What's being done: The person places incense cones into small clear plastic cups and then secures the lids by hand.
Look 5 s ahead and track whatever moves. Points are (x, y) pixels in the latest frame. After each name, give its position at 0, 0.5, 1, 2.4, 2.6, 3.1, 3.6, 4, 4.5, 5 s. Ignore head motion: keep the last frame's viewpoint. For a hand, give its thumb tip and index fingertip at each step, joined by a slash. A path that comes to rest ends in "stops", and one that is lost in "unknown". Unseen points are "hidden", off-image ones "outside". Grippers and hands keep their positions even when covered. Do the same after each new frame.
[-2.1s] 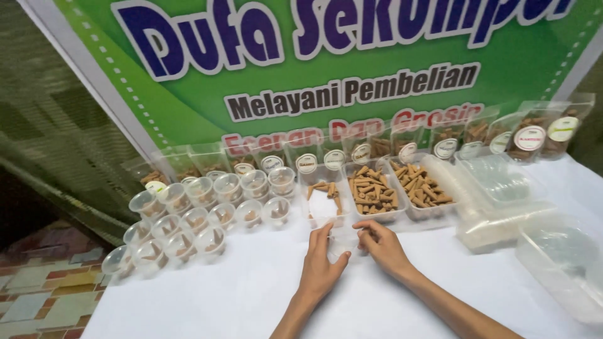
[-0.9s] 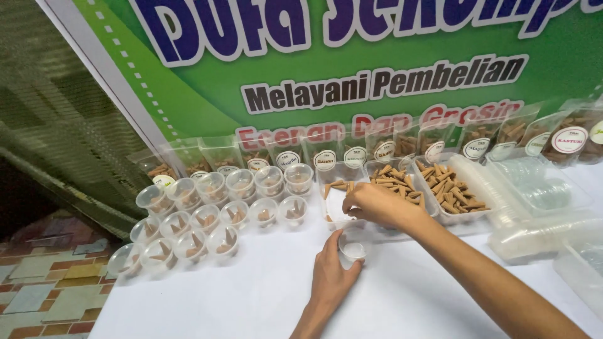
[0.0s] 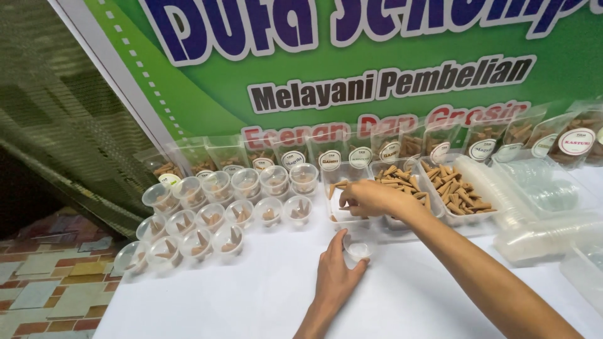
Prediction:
brown incense cone: (345, 207) hidden hidden (353, 248) stops
brown incense cone: (334, 218) (334, 218) (334, 218) (334, 218) (334, 217) (334, 214) (360, 235) (358, 242) (358, 242) (354, 239)
right hand: (354, 209)/(344, 207) (359, 245)/(355, 245) (359, 248)/(358, 248) (336, 218)/(334, 210) (337, 215)/(340, 223) (338, 209)/(335, 210) (364, 234)/(364, 233) (364, 241)/(366, 240) (365, 241)/(366, 242) (373, 215)/(374, 214)

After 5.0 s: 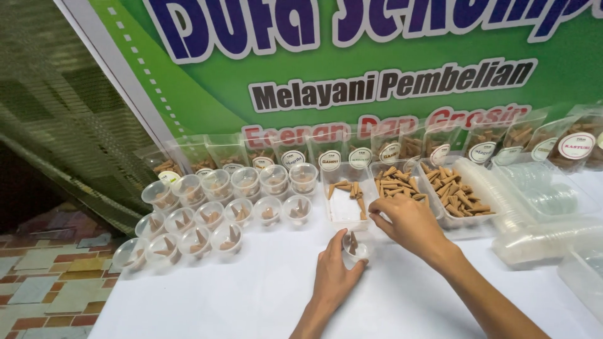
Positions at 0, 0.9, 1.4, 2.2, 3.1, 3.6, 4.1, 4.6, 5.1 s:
brown incense cone: (363, 216) (364, 223) (365, 229) (364, 248) stops
brown incense cone: hidden hidden hidden hidden hidden hidden (359, 213) (359, 244) hidden
right hand: (374, 216)/(374, 214) (366, 211)/(361, 216) (370, 227)/(368, 227) (369, 247)/(370, 251) (368, 212)/(361, 217) (361, 213)/(358, 220) (366, 218)/(362, 218) (365, 252)/(361, 249) (361, 251)/(368, 254)

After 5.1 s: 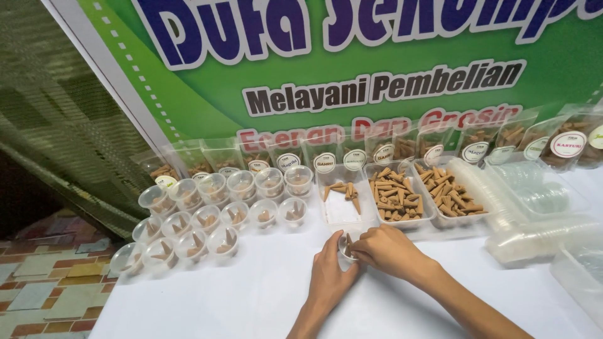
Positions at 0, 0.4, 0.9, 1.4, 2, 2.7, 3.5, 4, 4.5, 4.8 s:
small clear plastic cup: (347, 248) (353, 248) (354, 249) (398, 266) (570, 324) (565, 323) (569, 324) (569, 320) (431, 273) (368, 257)
round clear plastic lid: hidden hidden hidden hidden hidden hidden outside outside (478, 263) (393, 252)
brown incense cone: (348, 250) (348, 250) (348, 251) (389, 269) (553, 321) (554, 327) (556, 327) (557, 325) (423, 277) (363, 261)
brown incense cone: (349, 240) (349, 240) (350, 241) (393, 260) (569, 317) (565, 313) (569, 312) (571, 312) (430, 266) (366, 250)
brown incense cone: (358, 251) (358, 251) (359, 252) (402, 271) (574, 334) (573, 332) (575, 332) (577, 331) (437, 277) (375, 258)
left hand: (355, 264)/(342, 233) (364, 265)/(342, 231) (360, 261)/(342, 233) (406, 281)/(390, 249) outside/(565, 301) outside/(555, 297) outside/(557, 297) outside/(561, 298) (437, 289)/(420, 252) (378, 271)/(359, 239)
right hand: (356, 253)/(362, 256) (365, 251)/(364, 231) (365, 259)/(365, 233) (410, 281)/(413, 253) outside/(600, 320) outside outside outside (486, 250)/(484, 248) (404, 237)/(398, 227)

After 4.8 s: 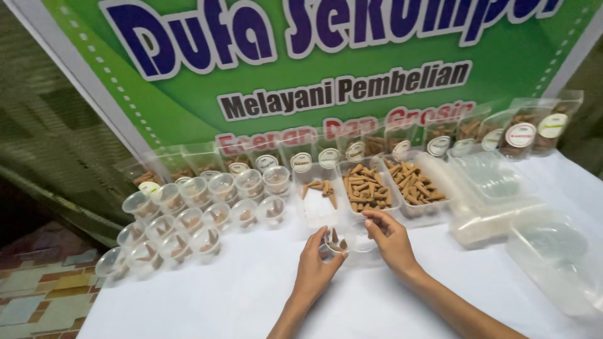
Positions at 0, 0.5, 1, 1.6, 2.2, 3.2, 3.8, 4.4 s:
round clear plastic lid: (358, 236) (349, 237) (334, 242) (339, 250) (338, 252) (335, 249) stops
left hand: (345, 255)/(328, 227) (340, 252)/(321, 223) (320, 239)/(325, 242) (341, 250)/(341, 247) (336, 246)/(341, 250) (331, 243)/(336, 245) (345, 257)/(342, 245) (331, 244)/(336, 244)
right hand: (367, 222)/(362, 214) (359, 223)/(355, 219) (349, 237)/(349, 240) (349, 235)/(338, 240) (346, 238)/(337, 238) (346, 238)/(335, 237) (350, 235)/(337, 240) (346, 239)/(335, 238)

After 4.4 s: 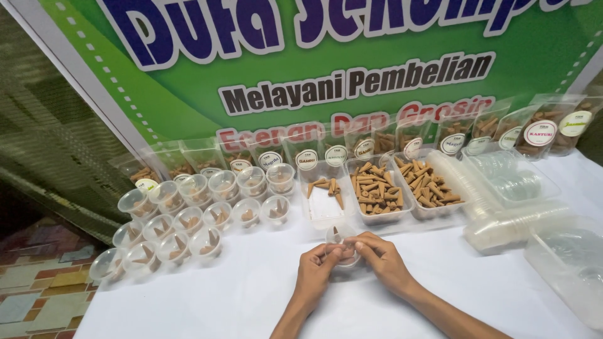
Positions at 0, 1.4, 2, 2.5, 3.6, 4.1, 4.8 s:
left hand: (341, 250)/(346, 249) (347, 253)/(354, 256) (337, 246)/(344, 247) (344, 251)/(350, 253) (345, 251)/(350, 253) (353, 263)/(352, 255) (346, 252)/(351, 255)

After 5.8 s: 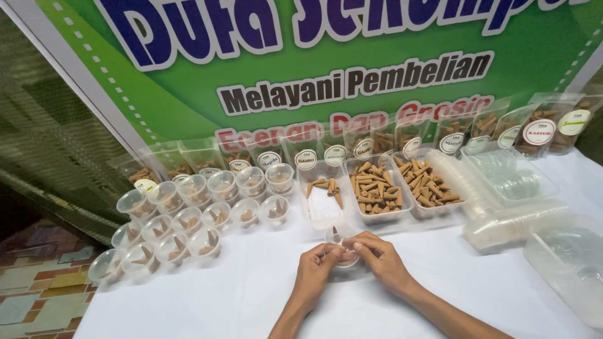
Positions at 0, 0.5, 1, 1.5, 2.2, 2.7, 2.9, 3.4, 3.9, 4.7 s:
left hand: (340, 249)/(346, 253) (356, 265)/(353, 254) (337, 245)/(347, 246) (346, 253)/(354, 255) (338, 247)/(343, 247) (347, 256)/(352, 253) (350, 259)/(352, 250) (338, 247)/(346, 251) (354, 265)/(353, 251) (346, 252)/(353, 252)
right hand: (355, 245)/(344, 244) (360, 240)/(348, 245) (354, 246)/(340, 243) (357, 242)/(353, 261) (355, 245)/(343, 244) stops

